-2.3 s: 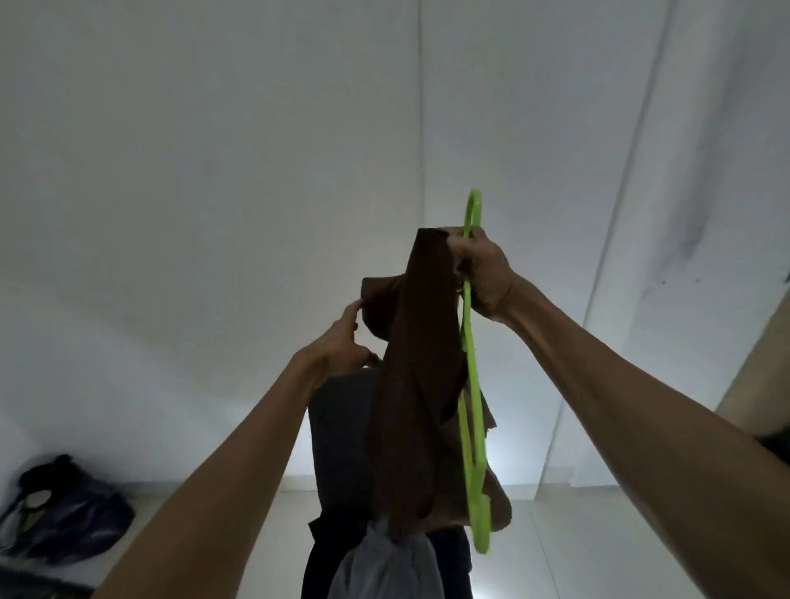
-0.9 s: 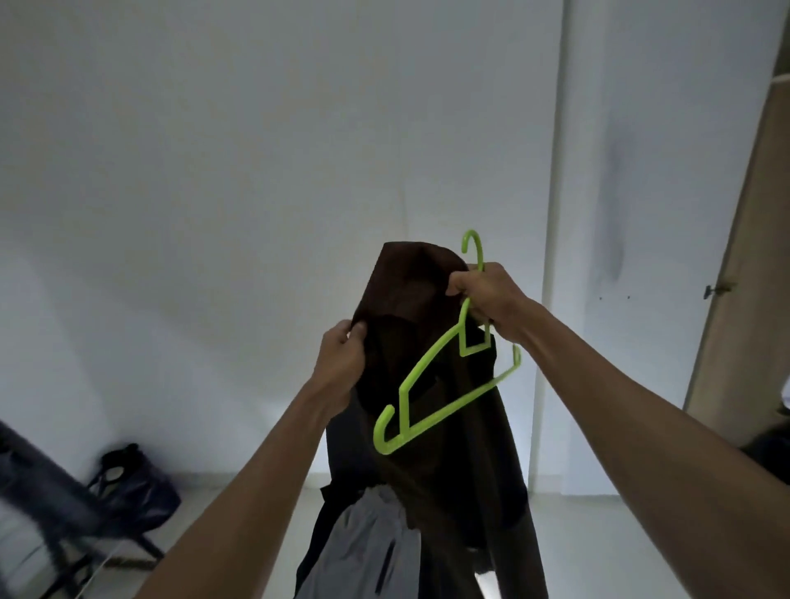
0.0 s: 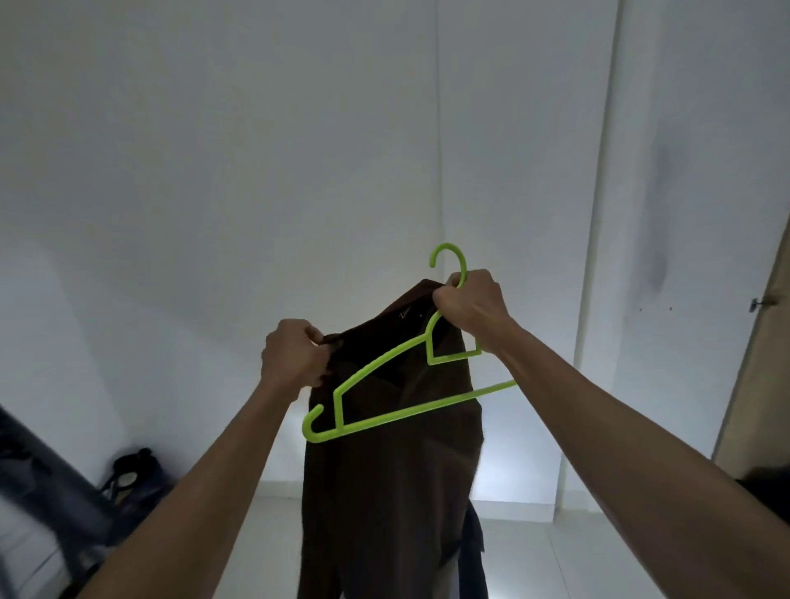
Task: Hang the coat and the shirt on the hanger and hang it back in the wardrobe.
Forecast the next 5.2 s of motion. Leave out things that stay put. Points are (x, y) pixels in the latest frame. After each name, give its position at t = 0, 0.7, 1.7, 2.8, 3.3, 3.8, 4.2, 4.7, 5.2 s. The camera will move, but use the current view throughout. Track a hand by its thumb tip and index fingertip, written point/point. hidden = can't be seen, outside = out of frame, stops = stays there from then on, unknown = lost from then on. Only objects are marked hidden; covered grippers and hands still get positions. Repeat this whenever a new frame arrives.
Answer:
brown long-sleeved shirt: (393, 463) (338, 493) (331, 459) (276, 479) (338, 477) (341, 480) (343, 469) (349, 455) (409, 451)
lime green plastic hanger: (426, 352) (446, 329) (356, 340) (267, 317) (285, 352) (320, 365) (312, 339) (334, 314) (402, 304)
left hand: (338, 345)/(323, 344) (314, 322)/(319, 323) (332, 302)/(316, 322) (264, 282)/(224, 323) (276, 336)/(268, 374) (321, 351)/(295, 380) (315, 304)/(294, 341) (312, 292)/(302, 320) (327, 307)/(337, 312)
right hand: (448, 301)/(451, 302) (425, 252)/(459, 287) (344, 247)/(342, 282) (377, 344)/(371, 345) (420, 317)/(416, 321) (407, 296)/(397, 308) (414, 328)/(407, 323) (393, 304)/(392, 313) (405, 218)/(393, 229)

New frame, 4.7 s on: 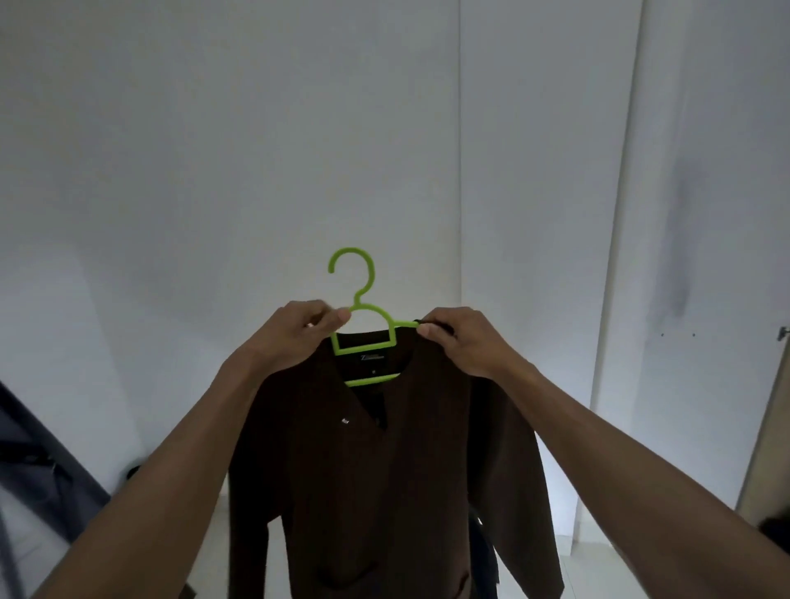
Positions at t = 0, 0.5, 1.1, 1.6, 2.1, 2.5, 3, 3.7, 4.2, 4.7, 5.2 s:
brown long-sleeved shirt: (377, 475) (436, 474) (437, 474) (429, 463) (435, 478) (410, 457) (395, 454) (529, 454) (687, 428) (771, 359) outside
lime green plastic hanger: (364, 333) (431, 326) (426, 326) (445, 311) (437, 323) (405, 312) (411, 318) (586, 304) (699, 319) (776, 291) outside
left hand: (345, 312)/(333, 339) (358, 326)/(367, 331) (369, 314)/(375, 327) (338, 332)/(334, 349) (369, 325)/(374, 333) (342, 313)/(348, 323) (347, 316)/(353, 323) (513, 295)/(513, 298) (646, 302)/(645, 307) (721, 276)/(724, 279) outside
right hand: (422, 325)/(420, 334) (437, 243)/(424, 253) (427, 233)/(413, 244) (456, 216)/(440, 228) (443, 231)/(429, 244) (481, 311)/(490, 331) (457, 322)/(457, 328) (622, 311)/(633, 323) (756, 321)/(776, 338) outside outside

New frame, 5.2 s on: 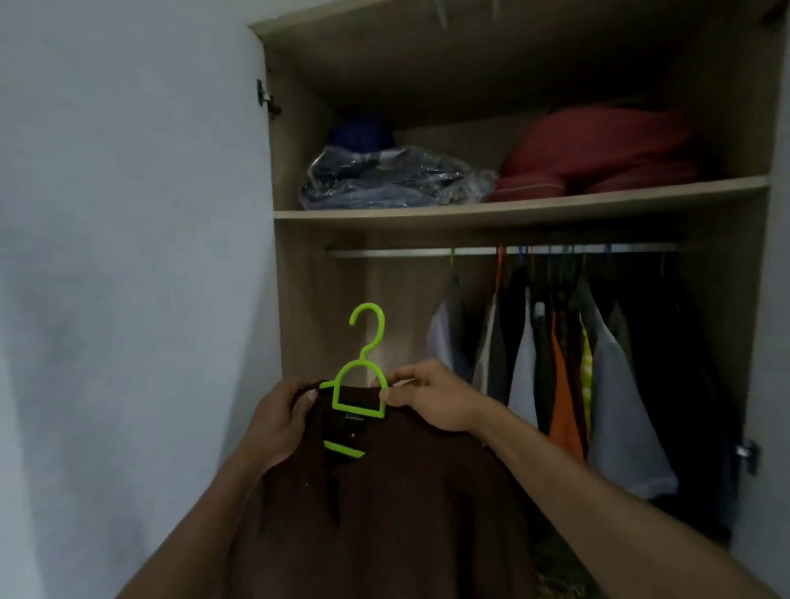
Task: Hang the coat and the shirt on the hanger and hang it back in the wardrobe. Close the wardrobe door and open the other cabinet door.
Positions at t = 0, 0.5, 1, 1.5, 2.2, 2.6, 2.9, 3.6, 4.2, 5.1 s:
brown long-sleeved shirt: (383, 500) (396, 390) (393, 334) (396, 331) (392, 346) (401, 375) (401, 375) (401, 375) hidden hidden
lime green plastic hanger: (359, 389) (390, 315) (414, 263) (423, 266) (414, 275) (412, 269) (412, 269) (412, 269) hidden hidden
white wardrobe door: (148, 296) (148, 296) (148, 296) (148, 296) (148, 296) (148, 296) (148, 296) (157, 388) (319, 303) (356, 294)
left hand: (309, 395)/(317, 394) (368, 325)/(373, 312) (380, 273)/(378, 257) (388, 256)/(390, 245) (388, 283)/(384, 258) (346, 337)/(334, 312) (242, 385)/(229, 355) (50, 359)/(84, 387) (357, 326)/(330, 278) (417, 323)/(392, 274)
right hand: (383, 391)/(376, 393) (387, 318)/(387, 324) (398, 271)/(402, 277) (400, 273)/(405, 279) (402, 289)/(407, 287) (389, 331)/(393, 314) (300, 346)/(298, 329) (40, 290)/(0, 232) (354, 250)/(352, 198) (426, 259)/(424, 224)

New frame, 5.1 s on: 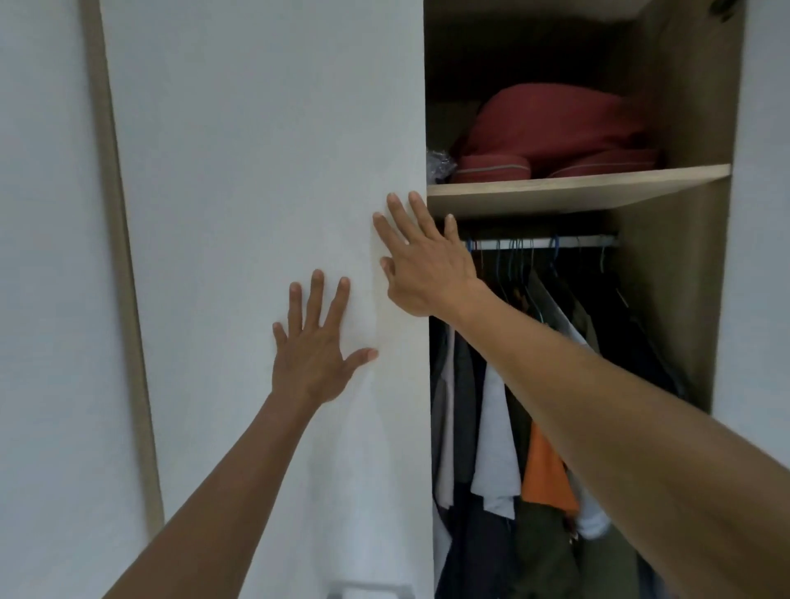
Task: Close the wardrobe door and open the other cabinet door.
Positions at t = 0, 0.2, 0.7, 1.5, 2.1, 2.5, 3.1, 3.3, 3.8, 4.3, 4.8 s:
white wardrobe door: (284, 309) (389, 337) stops
mirrored wardrobe door: (759, 272) (759, 272) (759, 272) outside (632, 352) (574, 329) (545, 339) (540, 317) stops
left hand: (375, 344)/(338, 278) (384, 376)/(353, 311) outside/(733, 353) unknown
right hand: (386, 256)/(381, 208) (433, 322)/(421, 284) outside unknown

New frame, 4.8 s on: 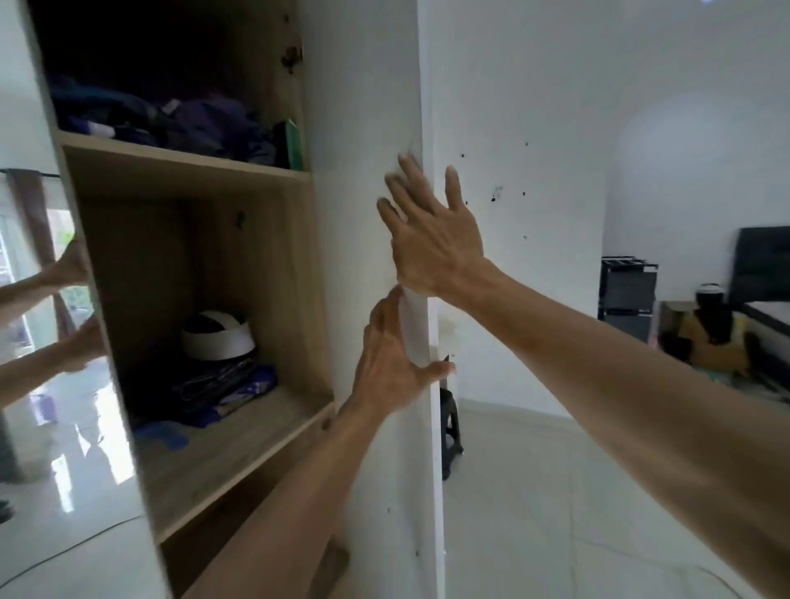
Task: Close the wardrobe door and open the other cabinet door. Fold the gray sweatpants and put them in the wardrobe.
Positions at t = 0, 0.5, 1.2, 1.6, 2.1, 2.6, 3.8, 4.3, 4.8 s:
white cabinet door: (377, 309) (431, 286) (423, 286) (432, 289) (461, 331) hidden hidden hidden hidden
left hand: (461, 362)/(400, 288) (528, 320)/(478, 258) (537, 295)/(487, 253) (471, 275)/(442, 253) (372, 334)/(342, 332) outside unknown
right hand: (397, 248)/(382, 194) (491, 228)/(482, 190) (504, 236)/(493, 206) (458, 233)/(450, 207) (382, 291)/(364, 276) (504, 594)/outside unknown

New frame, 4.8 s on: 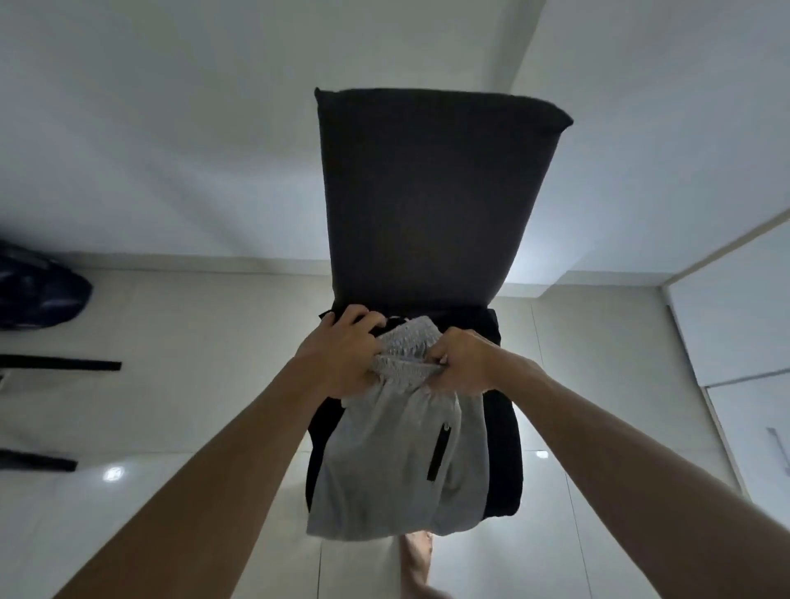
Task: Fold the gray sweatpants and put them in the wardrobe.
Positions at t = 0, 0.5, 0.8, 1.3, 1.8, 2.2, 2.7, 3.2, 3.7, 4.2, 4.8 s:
left hand: (381, 373)/(384, 346) outside unknown

